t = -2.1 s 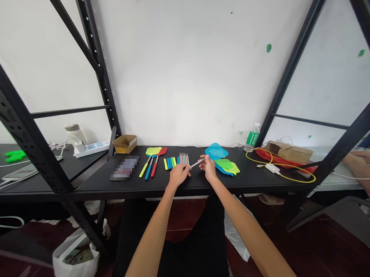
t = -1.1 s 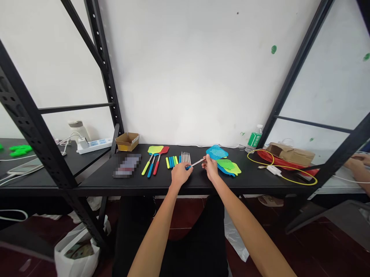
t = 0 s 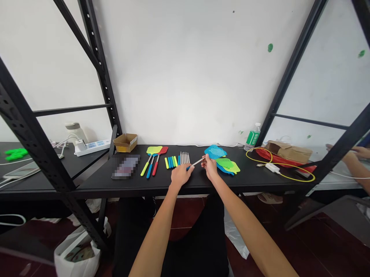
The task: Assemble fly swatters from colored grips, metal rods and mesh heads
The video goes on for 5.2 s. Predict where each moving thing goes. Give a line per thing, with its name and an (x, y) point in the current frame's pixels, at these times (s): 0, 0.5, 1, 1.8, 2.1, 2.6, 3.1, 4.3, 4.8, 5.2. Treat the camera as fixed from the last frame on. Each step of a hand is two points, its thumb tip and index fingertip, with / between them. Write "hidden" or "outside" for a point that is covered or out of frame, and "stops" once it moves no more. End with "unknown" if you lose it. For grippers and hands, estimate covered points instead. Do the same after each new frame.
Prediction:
blue handle grip: (188, 168) hidden hidden (165, 173) (166, 173) stops
left hand: (193, 167)/(192, 167) (191, 168)/(191, 168) (194, 167)/(188, 170) (182, 168)/(184, 166) (185, 168)/(188, 166) (187, 169)/(189, 167) (190, 166)/(189, 168) (192, 168)/(191, 170) stops

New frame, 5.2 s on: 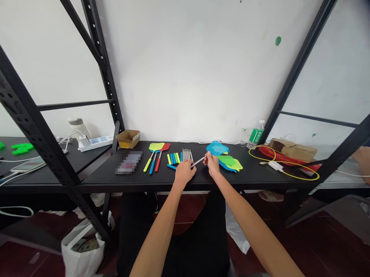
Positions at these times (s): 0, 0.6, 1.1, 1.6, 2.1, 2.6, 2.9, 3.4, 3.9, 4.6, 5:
metal rod: (198, 162) (198, 160) (197, 157) (194, 164) (194, 163) (193, 159) (194, 159) (190, 161) stops
blue mesh swatter head: (217, 148) (219, 149) (211, 156) stops
left hand: (194, 167)/(193, 166) (193, 165)/(194, 163) (192, 162)/(193, 163) (184, 153)/(190, 158) (179, 152)/(186, 157) (176, 152)/(183, 156) (176, 152)/(184, 156) (168, 169)/(170, 167) (166, 172)/(168, 166) stops
right hand: (208, 150)/(205, 156) (209, 149)/(206, 156) (204, 151)/(199, 156) (201, 156)/(200, 159) stops

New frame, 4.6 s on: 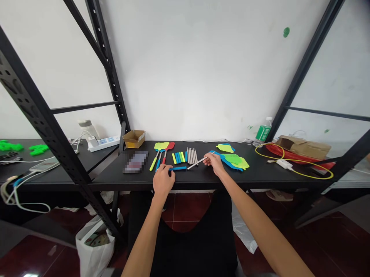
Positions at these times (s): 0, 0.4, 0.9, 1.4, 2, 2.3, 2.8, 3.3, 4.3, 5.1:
blue handle grip: (179, 168) (179, 168) (179, 168) (179, 170) (178, 174) (179, 171) (173, 172) (172, 174) (172, 173) (176, 173)
metal rod: (197, 163) (197, 162) (197, 162) (197, 162) (197, 163) (195, 162) (196, 167) (196, 167) (214, 165) (214, 164)
right hand: (206, 155)/(204, 158) (206, 154)/(205, 158) (206, 154)/(204, 158) (206, 154)/(204, 157) (206, 154)/(204, 158) (204, 155)/(202, 158) (205, 158)/(204, 163) (204, 160)/(204, 168) (221, 160)/(218, 163) (219, 158)/(217, 164)

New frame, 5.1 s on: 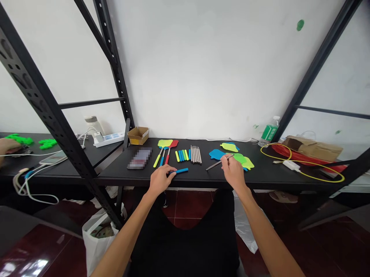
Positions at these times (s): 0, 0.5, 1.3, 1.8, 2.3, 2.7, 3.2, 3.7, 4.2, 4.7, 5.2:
metal rod: (219, 163) (218, 163) (203, 167) (202, 166) (202, 167) (202, 164) (201, 166) (203, 165) stops
left hand: (175, 173)/(177, 172) (175, 172)/(177, 171) (174, 172)/(177, 171) (174, 172)/(177, 171) (173, 172)/(177, 171) (173, 171)/(177, 170) (170, 164)/(173, 167) (174, 169)/(174, 165) (175, 171)/(175, 168) (175, 175)/(178, 173) (179, 176)/(182, 177)
right hand: (224, 157)/(222, 162) (224, 156)/(221, 161) (216, 161)/(215, 164) (215, 162)/(213, 164) (214, 162)/(212, 164) (218, 159)/(214, 161) (216, 162)/(213, 165) (221, 159)/(215, 161) (225, 159)/(216, 161) (224, 158)/(214, 165) (216, 159)/(209, 169)

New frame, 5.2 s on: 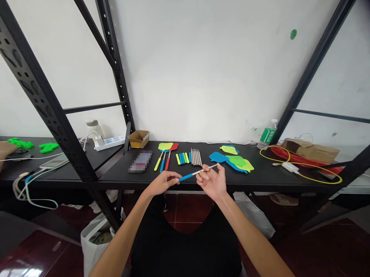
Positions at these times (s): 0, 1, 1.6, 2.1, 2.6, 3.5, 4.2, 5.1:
metal rod: (205, 169) (203, 171) (201, 170) (183, 165) stops
blue mesh swatter head: (218, 157) (218, 157) (218, 157) (218, 157) (218, 157) (217, 157) (221, 148) (213, 153)
left hand: (180, 179)/(183, 180) (196, 179)/(198, 185) (193, 175)/(192, 185) (178, 171)/(178, 172) stops
right hand: (217, 162)/(210, 171) (213, 163)/(209, 173) (210, 162)/(201, 169) (218, 167)/(215, 167) (218, 166)/(215, 165) (215, 167)/(214, 165) (221, 163)/(223, 152) (218, 164)/(217, 157)

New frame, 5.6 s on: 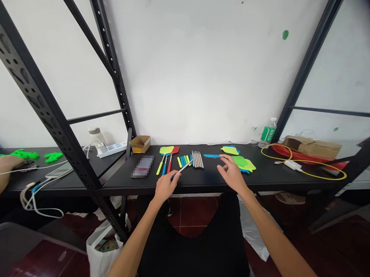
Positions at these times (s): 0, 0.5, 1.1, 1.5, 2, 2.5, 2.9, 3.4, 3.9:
blue mesh swatter head: (213, 156) (211, 162) (210, 165) (216, 171) (215, 166) (216, 169) (213, 169) stops
right hand: (219, 166)/(218, 159) (216, 168)/(213, 163) (220, 166)/(217, 167) (222, 166)/(220, 165) (221, 166)/(220, 162) (223, 164)/(222, 162) (218, 173)/(218, 173) (219, 171)/(220, 173) (220, 169)/(220, 169)

